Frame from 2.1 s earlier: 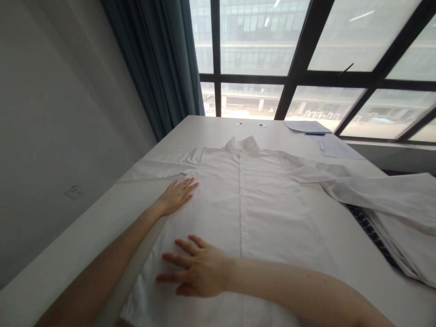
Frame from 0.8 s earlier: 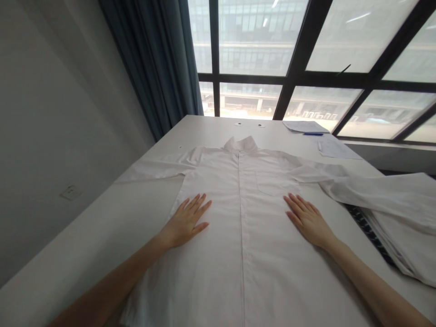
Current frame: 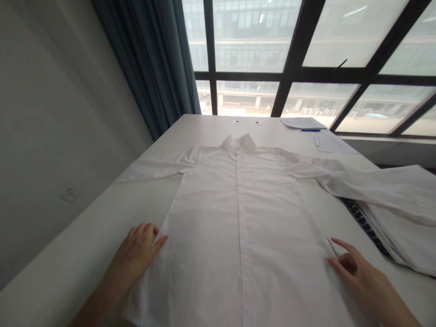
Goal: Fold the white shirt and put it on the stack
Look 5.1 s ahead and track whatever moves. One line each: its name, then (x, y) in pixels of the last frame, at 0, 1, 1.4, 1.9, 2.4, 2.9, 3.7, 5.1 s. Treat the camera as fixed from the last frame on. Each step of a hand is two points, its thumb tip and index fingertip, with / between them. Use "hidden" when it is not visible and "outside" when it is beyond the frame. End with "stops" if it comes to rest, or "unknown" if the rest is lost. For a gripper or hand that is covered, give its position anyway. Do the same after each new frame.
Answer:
left hand: (166, 234)/(158, 236) (164, 234)/(164, 231) (204, 260)/(217, 238) (196, 262)/(202, 234) (193, 231)/(198, 218) (236, 207)/(238, 193) (214, 205)/(213, 189) (228, 182)/(228, 171)
right hand: (329, 256)/(331, 242) (329, 250)/(326, 238) (293, 259)/(287, 233) (301, 262)/(300, 233) (303, 234)/(295, 223) (253, 206)/(247, 194) (277, 203)/(275, 191) (265, 181)/(256, 176)

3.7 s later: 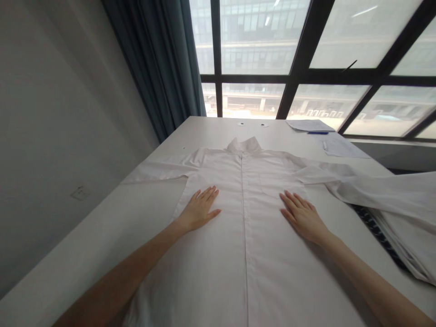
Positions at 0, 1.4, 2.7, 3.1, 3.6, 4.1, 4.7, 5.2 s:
white shirt: (245, 223) (245, 223) (245, 223) (245, 223) (245, 223) (245, 215) (244, 213) (244, 212)
left hand: (219, 208)/(218, 192) (233, 185)/(233, 174) unknown
right hand: (283, 208)/(281, 195) (270, 185)/(262, 179) (262, 192)/(256, 183) (257, 177)/(252, 174) (258, 165)/(257, 159) (261, 159)/(264, 151) (259, 152)/(258, 151) (266, 157)/(261, 159)

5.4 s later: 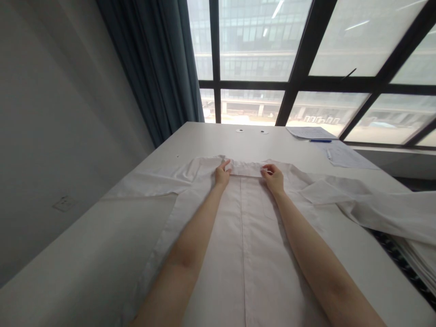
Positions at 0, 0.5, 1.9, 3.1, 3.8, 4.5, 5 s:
left hand: (229, 169)/(229, 159) (238, 174)/(238, 165) (236, 167)/(236, 165) (238, 177)/(236, 167) (240, 181)/(243, 171) (232, 179)/(232, 172) (244, 176)/(241, 167)
right hand: (263, 169)/(262, 168) (256, 175)/(251, 166) unknown

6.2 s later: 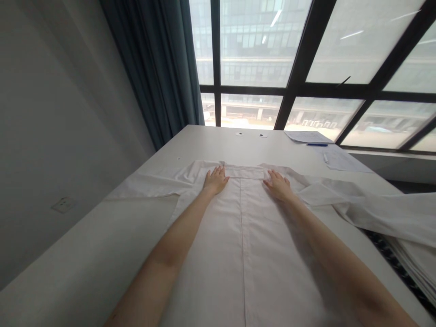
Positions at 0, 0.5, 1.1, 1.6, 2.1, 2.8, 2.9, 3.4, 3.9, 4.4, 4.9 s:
left hand: (228, 177)/(224, 169) (214, 189)/(212, 178) (188, 182)/(190, 175) (144, 191)/(120, 191) unknown
right hand: (265, 181)/(268, 172) (278, 197)/(280, 186) (277, 203)/(275, 190) (274, 206)/(271, 196) (274, 206)/(272, 197) (274, 206)/(272, 197) (274, 206)/(272, 197) (274, 206)/(272, 197) (275, 206)/(272, 197) (279, 205)/(275, 192) (274, 209)/(269, 199)

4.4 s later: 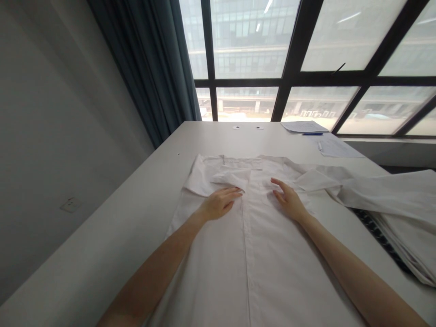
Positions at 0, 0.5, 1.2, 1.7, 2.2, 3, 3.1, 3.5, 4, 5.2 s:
left hand: (232, 202)/(243, 196) (227, 180)/(228, 170) (245, 216)/(255, 219) (192, 192)/(198, 170) (194, 192)/(203, 170) (189, 189)/(199, 180) (188, 188)/(198, 180) (214, 194)/(216, 184) (216, 206)/(227, 206) (218, 172)/(213, 163)
right hand: (275, 191)/(271, 180) (270, 195)/(265, 187) (270, 196)/(262, 183) (260, 215)/(246, 202) (318, 185)/(326, 166) (324, 244)/(315, 241) (322, 246)/(316, 246) (307, 229)/(306, 221) unknown

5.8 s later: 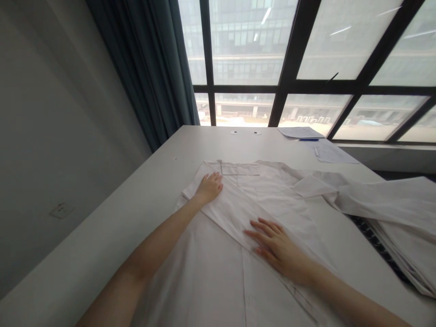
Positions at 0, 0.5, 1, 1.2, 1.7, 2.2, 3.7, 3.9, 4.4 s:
left hand: (221, 185)/(222, 176) (239, 212)/(240, 195) (218, 197)/(214, 182) (216, 196)/(212, 182) (216, 196)/(212, 182) (216, 196)/(211, 181) (229, 190)/(224, 177) (222, 181)/(214, 170) (216, 172)/(208, 164)
right hand: (256, 250)/(245, 234) (248, 261)/(235, 239) (259, 279)/(245, 246) (257, 258)/(245, 246) (233, 225)/(227, 208) (257, 232)/(255, 209) (253, 248)/(242, 227) stops

